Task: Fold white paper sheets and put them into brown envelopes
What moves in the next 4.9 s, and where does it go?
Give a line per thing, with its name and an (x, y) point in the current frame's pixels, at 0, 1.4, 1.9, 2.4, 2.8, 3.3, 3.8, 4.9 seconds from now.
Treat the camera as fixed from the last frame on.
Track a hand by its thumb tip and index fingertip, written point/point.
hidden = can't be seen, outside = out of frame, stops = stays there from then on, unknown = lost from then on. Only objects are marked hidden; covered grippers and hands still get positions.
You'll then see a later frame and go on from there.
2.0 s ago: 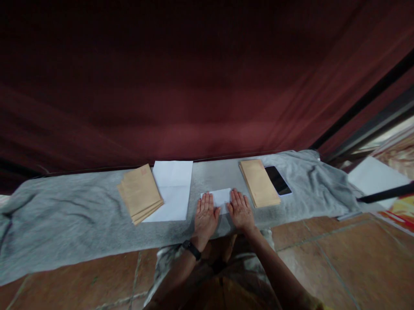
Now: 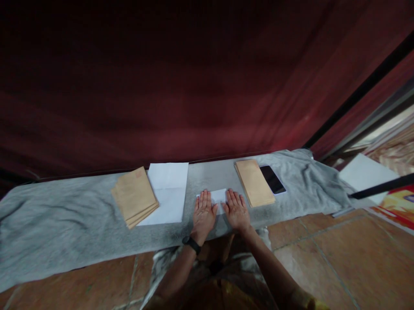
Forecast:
brown envelope: (134, 192) (134, 192) (132, 192) (133, 194) (166, 205) (181, 212) (195, 214) (205, 221)
left hand: (215, 205)/(209, 193) (197, 226)/(198, 213) (136, 208)/(129, 211) (127, 209)/(124, 213) (162, 217)/(159, 221) (195, 228)/(192, 226) (214, 237)/(211, 224) (214, 236)/(217, 207)
right hand: (225, 205)/(227, 192) (223, 214)/(225, 200) (217, 214)/(216, 201) (217, 215)/(217, 201) (217, 215)/(215, 203) (205, 221)/(200, 216) (221, 212)/(216, 209) (222, 221)/(218, 220)

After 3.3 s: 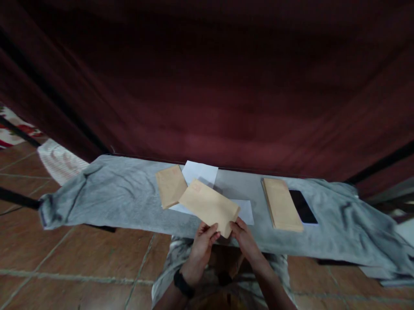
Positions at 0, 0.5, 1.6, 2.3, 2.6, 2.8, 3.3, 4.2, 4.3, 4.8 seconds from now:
folded white paper: (242, 212) (242, 212) (242, 212) (242, 212) (237, 211) (236, 211) (247, 204) (243, 212) (246, 212) hidden
brown envelope: (209, 207) (220, 213) (228, 222) (220, 217) (205, 215) (203, 216) (203, 216) (216, 217) (221, 215) (228, 213)
left hand: (219, 225)/(214, 223) (234, 241)/(232, 228) (232, 241)/(241, 213) (215, 227)/(221, 204) (199, 227)/(203, 202) (196, 230)/(200, 204) (196, 231)/(200, 203) (209, 230)/(213, 202) (214, 231)/(217, 202) (220, 227)/(226, 200)
right hand: (229, 222)/(223, 217) (244, 220)/(238, 216) (246, 227)/(240, 226) (256, 208)/(252, 211) (244, 213)/(250, 211) (247, 213)/(249, 211) (262, 208)/(260, 210) (251, 212)/(249, 218) (248, 212)/(246, 218) (249, 215)/(247, 215)

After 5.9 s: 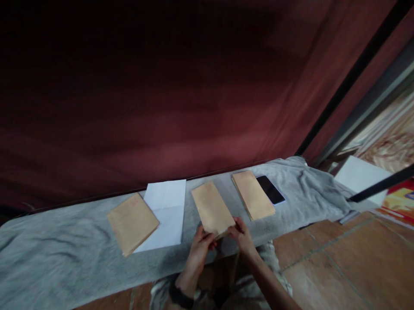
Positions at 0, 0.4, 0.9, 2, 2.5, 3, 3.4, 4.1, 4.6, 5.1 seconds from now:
brown envelope: (213, 209) (208, 211) (208, 214) (206, 212) (207, 211) (208, 211) (210, 212) (208, 212) (214, 197) (213, 210)
left hand: (218, 234)/(213, 228) (203, 235)/(203, 227) (217, 201)/(215, 189) (214, 237)/(221, 225) (211, 235)/(216, 222) (214, 222)/(217, 209) (220, 200)/(217, 189) (201, 233)/(198, 219) (216, 221)/(213, 209) (210, 231)/(210, 215)
right hand: (229, 228)/(228, 223) (226, 230)/(220, 220) (218, 235)/(211, 223) (207, 204)/(202, 193) (218, 230)/(210, 218) (216, 251)/(212, 234) (213, 249)/(209, 234) (214, 249)/(209, 233) (224, 222)/(218, 218) (227, 230)/(221, 238)

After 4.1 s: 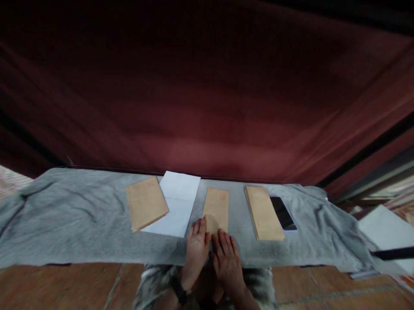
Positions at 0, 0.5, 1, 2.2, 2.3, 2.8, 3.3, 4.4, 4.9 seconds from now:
brown envelope: (216, 215) (227, 203) (222, 214) (220, 211) (220, 213) (218, 215) (219, 215) (220, 210) (262, 208)
left hand: (205, 233)/(205, 219) (225, 226)/(223, 213) (213, 234)/(216, 219) (231, 234)/(233, 217) (232, 244)/(234, 224) (231, 268)/(235, 247) (231, 270)/(234, 245) (203, 244)/(220, 234) (191, 241)/(195, 225)
right hand: (214, 253)/(213, 236) (231, 230)/(225, 224) (232, 239)/(223, 245) (235, 251)/(229, 236) (238, 250)/(233, 238) (222, 225)/(217, 214) (222, 223)/(220, 209) (235, 234)/(233, 227) (280, 223)/(277, 218)

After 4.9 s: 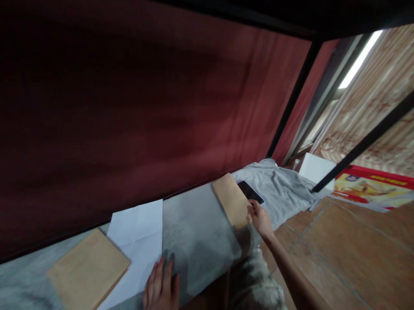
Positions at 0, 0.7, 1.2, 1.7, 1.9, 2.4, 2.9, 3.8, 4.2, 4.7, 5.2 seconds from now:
creased white paper sheet: (137, 244) (137, 244) (138, 247) (184, 235) (194, 231) stops
left hand: (172, 280)/(169, 260) (155, 278)/(159, 267) (148, 272)/(152, 272) (213, 258)/(215, 245) (219, 258)/(214, 244) (203, 257)/(195, 240) (194, 255)/(186, 238) (196, 233)/(193, 216) (190, 213)/(186, 202) (189, 209)/(179, 201) (192, 211)/(185, 202)
right hand: (250, 207)/(247, 203) (235, 230)/(230, 223) (220, 245)/(213, 241) (208, 237)/(206, 235) (215, 231)/(214, 230) (209, 240)/(207, 225) (208, 244)/(208, 225) (200, 225)/(197, 215) (194, 207)/(192, 200) (197, 209)/(199, 198) (205, 236)/(203, 220)

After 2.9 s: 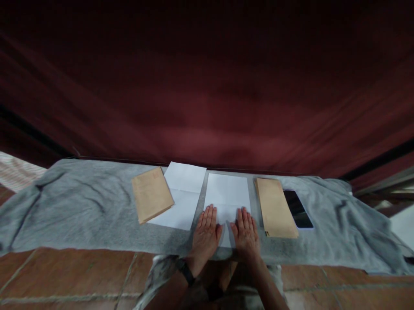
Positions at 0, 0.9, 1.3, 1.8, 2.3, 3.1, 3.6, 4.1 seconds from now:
left hand: (218, 227)/(216, 209) (225, 210)/(228, 195) (224, 190)/(224, 180) (225, 187)/(218, 176) (227, 190)/(223, 179) (233, 237)/(234, 217) (226, 235)/(225, 215) (228, 227)/(229, 210)
right hand: (232, 226)/(239, 211) (231, 207)/(231, 196) (230, 188)/(230, 180) (233, 190)/(237, 181) (232, 217)/(235, 203) (235, 220)/(237, 205) (242, 235)/(246, 219) (235, 242)/(237, 226)

